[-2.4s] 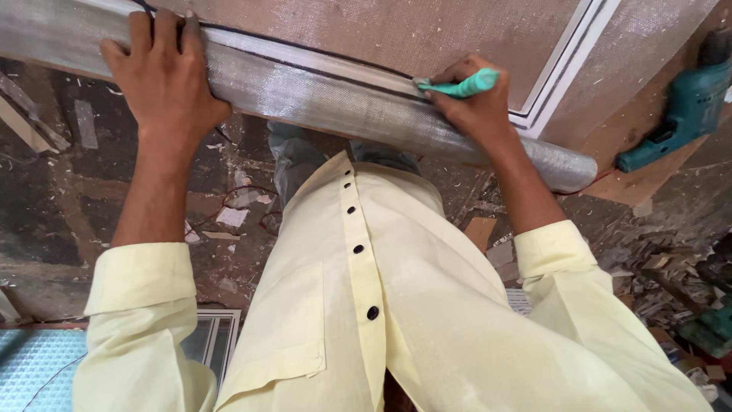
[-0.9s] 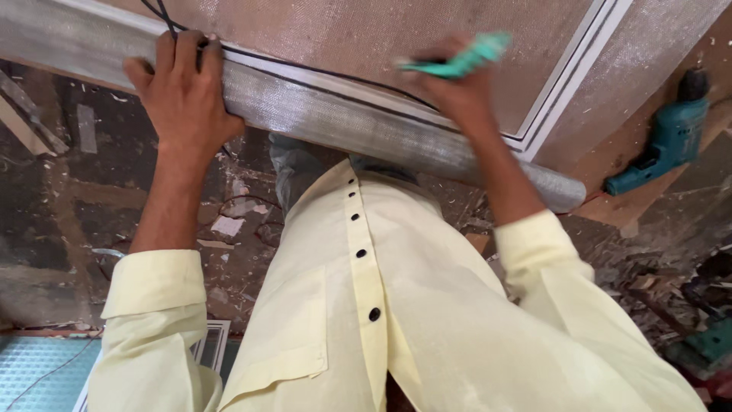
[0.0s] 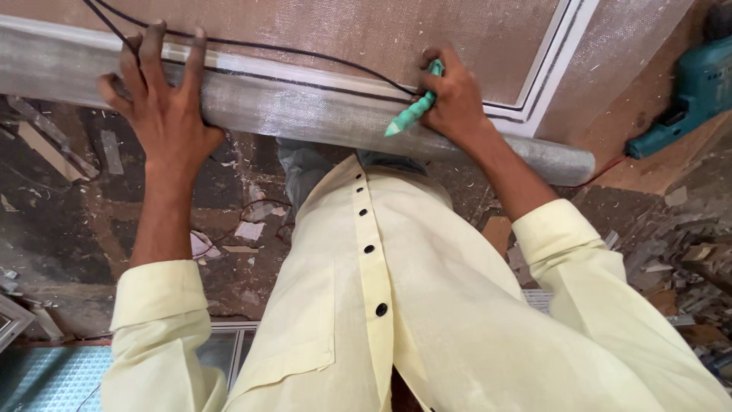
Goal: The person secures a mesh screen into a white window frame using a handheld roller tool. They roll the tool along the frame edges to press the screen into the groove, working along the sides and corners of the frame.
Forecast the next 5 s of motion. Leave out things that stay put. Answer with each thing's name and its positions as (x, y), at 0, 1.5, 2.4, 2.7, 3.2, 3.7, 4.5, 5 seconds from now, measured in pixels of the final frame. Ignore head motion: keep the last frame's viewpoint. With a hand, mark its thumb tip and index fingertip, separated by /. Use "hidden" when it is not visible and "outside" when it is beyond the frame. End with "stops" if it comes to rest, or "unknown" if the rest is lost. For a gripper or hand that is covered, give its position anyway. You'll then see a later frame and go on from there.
green spline roller tool: (416, 106) (381, 110) (518, 90) (500, 102) (493, 109) (470, 121) (392, 82) (389, 96)
black rubber spline cord: (269, 47) (274, 70) (324, 92) (328, 99) (334, 86) (322, 96) (310, 97) (322, 102)
roll of silver mesh screen: (297, 112) (256, 111) (314, 107) (313, 113) (307, 118) (297, 129) (293, 118) (297, 120)
left hand: (205, 122)/(196, 52) (346, 134)/(358, 88) (348, 134)/(353, 93) (352, 133)/(359, 86) (352, 134)/(365, 80) (343, 137)/(326, 64) (346, 136)/(334, 100) (352, 133)/(346, 90)
right hand: (419, 99)/(425, 91) (390, 104)/(395, 96) (490, 95)/(487, 86) (470, 108)/(477, 92) (467, 113)/(470, 94) (458, 117)/(453, 106) (403, 75)/(394, 61) (385, 93)/(389, 87)

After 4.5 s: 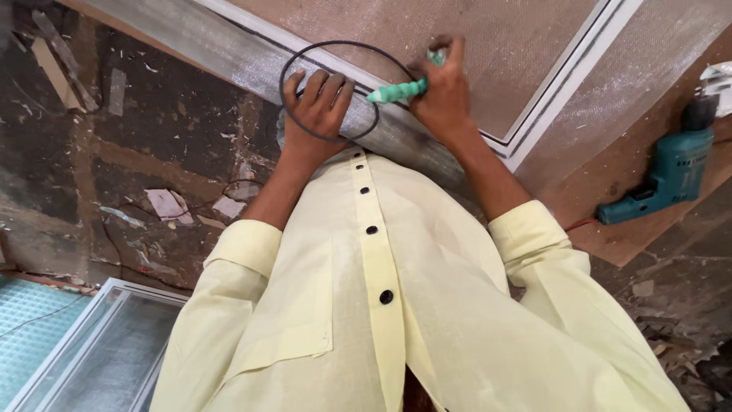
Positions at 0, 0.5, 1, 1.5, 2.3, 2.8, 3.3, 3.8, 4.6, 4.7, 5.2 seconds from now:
green spline roller tool: (405, 89) (399, 102) (395, 95) (511, 90) (486, 151) (433, 121) (474, 146) (477, 146) (451, 133) (470, 149) (464, 147)
black rubber spline cord: (326, 74) (335, 83) (335, 85) (337, 82) (341, 89) (347, 91) (344, 91) (349, 91) (339, 93) stops
roll of silver mesh screen: (303, 86) (306, 89) (312, 92) (317, 86) (323, 96) (326, 94) (325, 98) (331, 99) (325, 100) (325, 101) (328, 105)
left hand: (348, 122)/(348, 82) (355, 121)/(363, 76) (359, 123)/(366, 74) (349, 118)/(355, 72) (356, 114)/(360, 76) (364, 121)/(362, 81) (363, 115)/(358, 79) (359, 112)/(362, 82) (363, 129)/(365, 86) (358, 129)/(362, 85) (359, 126)/(359, 89)
right hand: (416, 87)/(412, 70) (396, 97)/(401, 93) (400, 90)/(404, 84) (483, 78)/(487, 61) (460, 136)/(467, 127) (412, 109)/(416, 100) (453, 132)/(459, 121) (458, 129)/(463, 122) (428, 123)/(429, 114) (447, 131)/(451, 123) (449, 138)/(454, 130)

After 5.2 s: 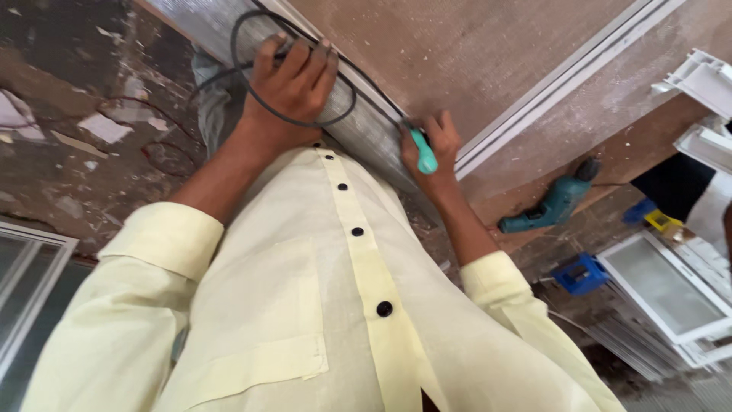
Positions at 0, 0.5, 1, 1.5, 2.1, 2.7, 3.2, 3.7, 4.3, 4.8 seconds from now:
green spline roller tool: (422, 149) (402, 115) (403, 126) (369, 48) (397, 98) (394, 160) (398, 150) (289, 131) (292, 113) (307, 117)
black rubber spline cord: (292, 57) (308, 69) (308, 66) (319, 30) (346, 45) (368, 63) (362, 61) (324, 54) (330, 41) (331, 32)
roll of silver mesh screen: (280, 66) (283, 69) (275, 72) (260, 49) (251, 39) (227, 34) (218, 24) (175, 31) outside outside
left hand: (315, 102)/(327, 57) (317, 103)/(332, 57) (312, 111)/(331, 57) (306, 102)/(318, 48) (288, 76)/(316, 44) (282, 74)/(302, 50) (264, 79)/(283, 48) (211, 83)/(237, 38) (214, 54)/(231, 19) outside
right hand: (408, 135)/(415, 129) (377, 105)/(385, 97) (390, 114)/(396, 105) (345, 51)/(350, 44) (379, 97)/(386, 88) (374, 145)/(391, 116) (392, 124)/(410, 103) (302, 136)/(309, 90) (292, 119)/(316, 70) (300, 123)/(333, 72)

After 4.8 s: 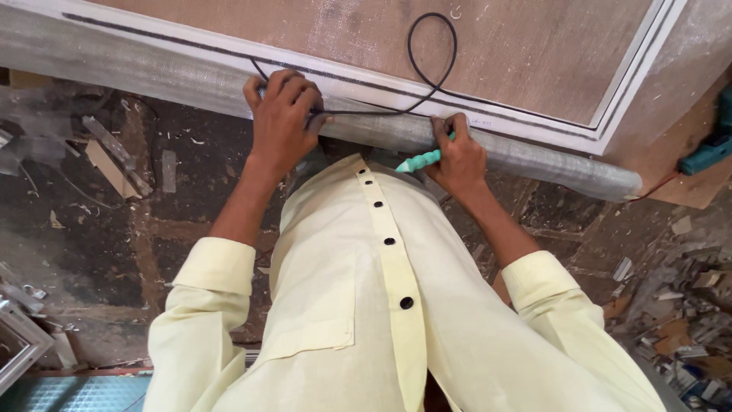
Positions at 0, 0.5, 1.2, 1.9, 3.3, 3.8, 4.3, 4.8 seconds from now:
green spline roller tool: (426, 158) (422, 158) (426, 153) (466, 134) (389, 50) (373, 29) (539, 56) (530, 129)
black rubber spline cord: (423, 92) (251, 55) (258, 26) (258, 26) (300, 28) (309, 44) (347, 64) (361, 66)
roll of silver mesh screen: (320, 114) (320, 114) (324, 102) (322, 107) (307, 95) (314, 103) (329, 104) (335, 106)
left hand: (329, 118)/(318, 103) (56, 19)/(57, 30) (356, 168)/(360, 99) (360, 133)/(364, 95) (360, 132)/(359, 70) (366, 135)/(357, 69) (366, 139)/(355, 71) (368, 134)/(360, 73)
right hand: (422, 165)/(434, 118) (417, 162)/(431, 117) (426, 158)/(435, 112) (431, 124)/(462, 86) (373, 65)/(380, 50) (375, 63)/(373, 49) (492, 67)/(501, 57) (515, 117)/(519, 108)

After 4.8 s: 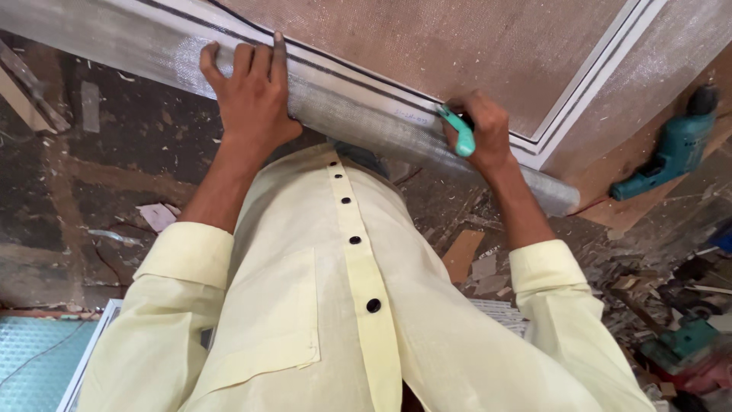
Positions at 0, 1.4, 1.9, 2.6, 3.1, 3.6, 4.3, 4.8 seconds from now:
green spline roller tool: (459, 129) (414, 101) (424, 113) (369, 91) (388, 94) (305, 63) (500, 132) (498, 131)
black rubber spline cord: (274, 37) (289, 43) (302, 52) (308, 43) (317, 47) (303, 52) (297, 58) (312, 55)
roll of silver mesh screen: (246, 80) (222, 72) (225, 75) (238, 92) (232, 94) (222, 92) (276, 91) (291, 94)
left hand: (288, 116)/(275, 45) (290, 109)/(268, 39) (287, 101)/(268, 42) (294, 126)/(266, 45) (294, 123)/(267, 54) (297, 133)/(263, 56) (306, 115)/(281, 52) (311, 120)/(296, 59)
right hand: (445, 115)/(450, 106) (400, 93)/(399, 83) (404, 94)/(405, 87) (360, 88)/(357, 80) (376, 95)/(372, 88) (288, 76)/(288, 64) (487, 123)/(489, 115) (478, 123)/(484, 117)

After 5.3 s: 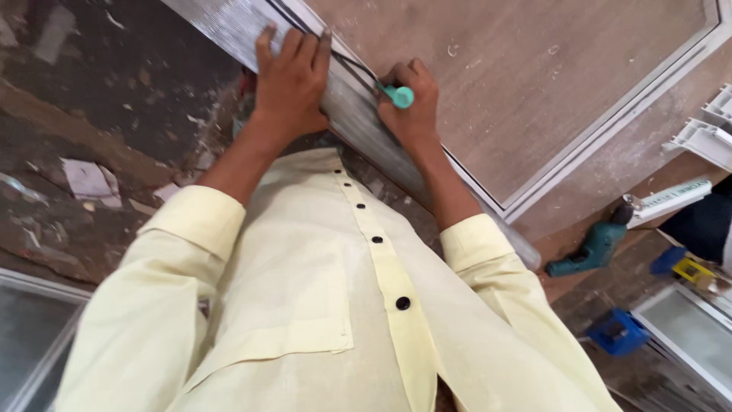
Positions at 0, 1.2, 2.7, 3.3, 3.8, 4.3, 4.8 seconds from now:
green spline roller tool: (397, 95) (362, 142) (397, 6) outside outside outside outside
black rubber spline cord: (332, 53) outside stops
roll of silver mesh screen: (280, 59) (246, 34) outside outside outside outside outside
left hand: (319, 110)/(324, 34) (244, 52)/(277, 1) (257, 21)/outside outside (260, 5)/outside (267, 28)/outside (262, 27)/outside
right hand: (383, 94)/(387, 84) (355, 135)/(375, 103) (363, 2)/outside outside outside outside outside

